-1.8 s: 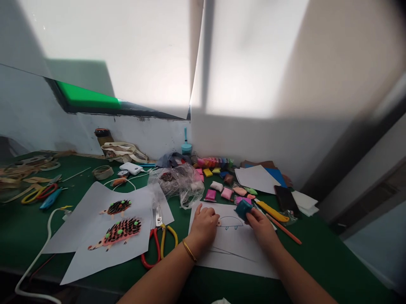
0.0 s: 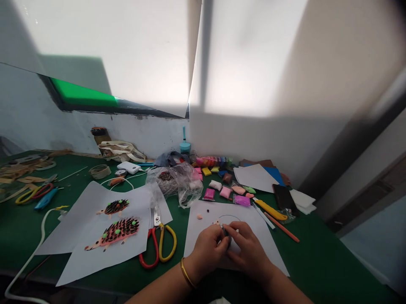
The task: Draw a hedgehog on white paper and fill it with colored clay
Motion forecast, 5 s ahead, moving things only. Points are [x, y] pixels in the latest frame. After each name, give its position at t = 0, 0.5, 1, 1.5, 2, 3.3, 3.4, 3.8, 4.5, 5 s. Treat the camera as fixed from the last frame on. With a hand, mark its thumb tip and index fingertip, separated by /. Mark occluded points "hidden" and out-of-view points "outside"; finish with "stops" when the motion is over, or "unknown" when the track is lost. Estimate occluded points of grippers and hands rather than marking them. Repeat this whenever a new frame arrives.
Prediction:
teal clay packet: [226, 234] [224, 229] [222, 228] [227, 229] [229, 229] [235, 240] [232, 242] [230, 248] [233, 246] [245, 229]
left hand: [226, 238]/[224, 244] [228, 243]/[229, 249] [227, 243]/[228, 251] [228, 245]/[230, 253] [229, 240]/[229, 246] [237, 251]/[231, 225] [235, 251]/[232, 233] [229, 251]/[231, 246] [221, 232]/[226, 233] [199, 215]/[198, 217]
right hand: [228, 248]/[222, 226] [230, 248]/[231, 243] [233, 246]/[227, 247] [238, 243]/[237, 250] [238, 243]/[238, 249] [235, 245]/[229, 232] [232, 248]/[225, 236] [227, 257]/[221, 245] [229, 250]/[224, 245] [240, 229]/[237, 232]

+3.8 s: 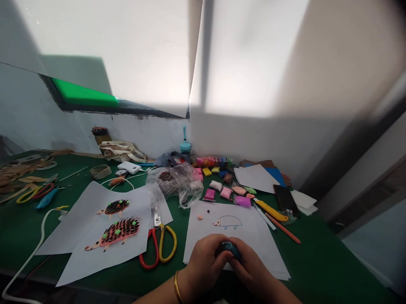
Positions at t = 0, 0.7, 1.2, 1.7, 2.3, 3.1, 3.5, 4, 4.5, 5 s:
teal clay packet: [231, 249] [234, 248] [246, 230] [247, 229] [245, 231] [237, 235] [235, 237] [234, 238] [237, 240] [238, 241]
small pink clay ball: [200, 218] [200, 218] [200, 216] [201, 215] [196, 219] [189, 224] stops
left hand: [230, 252]/[231, 247] [222, 233]/[226, 234] [200, 216]/[199, 217] [201, 216]/[198, 217] [200, 216]/[201, 214] [233, 242]/[231, 230] [232, 242]/[228, 235] [233, 242]/[228, 233] [228, 234]/[230, 228] [229, 235]/[230, 229]
right hand: [227, 258]/[221, 246] [230, 251]/[225, 246] [240, 230]/[238, 233] [241, 228]/[239, 232] [240, 232]/[236, 228] [238, 236]/[232, 240] [235, 242]/[230, 238] [234, 242]/[234, 248] [233, 254]/[228, 230] [234, 247]/[228, 239]

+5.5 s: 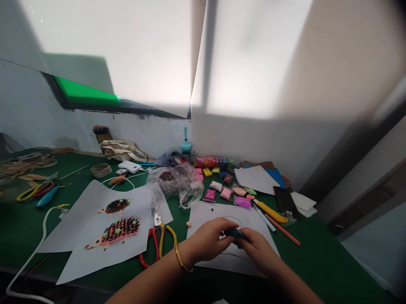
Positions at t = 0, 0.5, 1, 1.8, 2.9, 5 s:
teal clay packet: [237, 236] [238, 240] [239, 235] [242, 214] [247, 201] [247, 202]
left hand: [233, 240]/[240, 227] [231, 239]/[234, 234] [236, 243]/[237, 223] [227, 211]/[219, 210] [222, 206]/[220, 210] [220, 211]/[235, 206]
right hand: [234, 236]/[235, 245] [233, 242]/[229, 241] [235, 233]/[231, 239] [241, 217]/[236, 213] [245, 201]/[245, 199] [220, 238]/[215, 204]

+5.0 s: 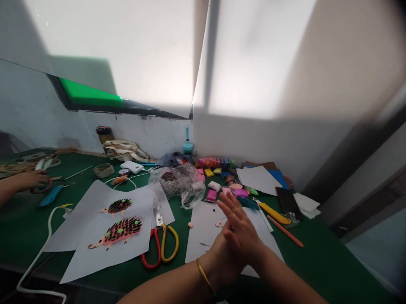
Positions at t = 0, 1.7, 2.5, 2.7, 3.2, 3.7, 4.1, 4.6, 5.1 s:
lump of teal clay: hidden hidden [237, 240] [227, 229] [233, 221] [208, 204] [212, 206] [227, 225] [230, 227]
left hand: [222, 212]/[237, 207] [226, 207]/[236, 199] [229, 210]/[245, 209] [217, 202]/[233, 202] [232, 218]/[233, 211] [207, 204]/[208, 203] [215, 210]/[213, 202] [228, 229]/[227, 219] [229, 230]/[230, 223]
right hand: [223, 239]/[217, 205] [225, 251]/[220, 211] [245, 242]/[230, 204] [246, 226]/[236, 203] [231, 226]/[230, 216] [248, 224]/[245, 214] [246, 222]/[240, 214] [229, 230]/[226, 218] [231, 229]/[227, 227]

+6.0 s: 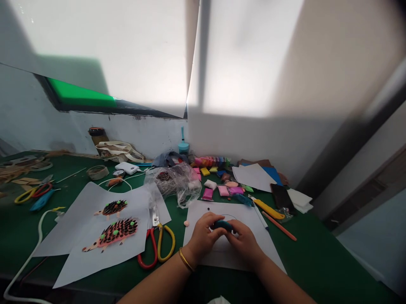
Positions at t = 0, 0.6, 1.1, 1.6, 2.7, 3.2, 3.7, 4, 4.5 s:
lump of teal clay: [223, 225] [227, 224] [225, 226] [227, 231] [226, 223] [224, 223] [227, 227] [225, 226] [233, 211]
left hand: [227, 229]/[226, 218] [225, 229]/[227, 220] [226, 228]/[226, 218] [225, 229]/[228, 225] [223, 224]/[224, 219] [223, 225]/[224, 222] [222, 223]/[223, 218] [219, 220]/[221, 215] [219, 236]/[216, 212]
right hand: [224, 229]/[221, 227] [228, 225]/[224, 225] [224, 230]/[221, 228] [223, 233]/[219, 230] [228, 226]/[223, 221] [228, 226]/[223, 224] [226, 228]/[222, 226] [230, 224]/[226, 223] [237, 209]/[234, 206]

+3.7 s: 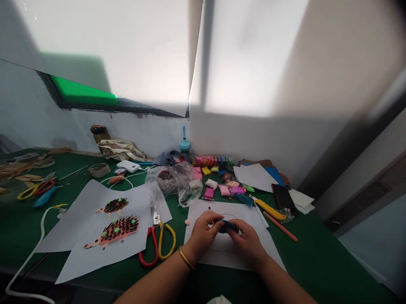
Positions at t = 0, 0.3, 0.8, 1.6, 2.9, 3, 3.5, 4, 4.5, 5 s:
lump of teal clay: [228, 226] [226, 226] [234, 211] [227, 218] [230, 222] [231, 225] [234, 214] [226, 219] stops
left hand: [222, 223]/[224, 218] [220, 220]/[222, 215] [220, 235]/[217, 212] [225, 216]/[224, 218] [226, 221]/[224, 227] [225, 222]/[224, 228] [215, 223]/[214, 214] [216, 236]/[213, 217] [216, 236]/[214, 218] [223, 221]/[222, 215]
right hand: [227, 228]/[223, 225] [231, 224]/[227, 222] [238, 209]/[235, 205] [224, 226]/[221, 205] [225, 230]/[222, 215] [226, 231]/[222, 219] [231, 219]/[229, 207] [225, 223]/[221, 213] [224, 224]/[220, 213] [226, 225]/[223, 210]

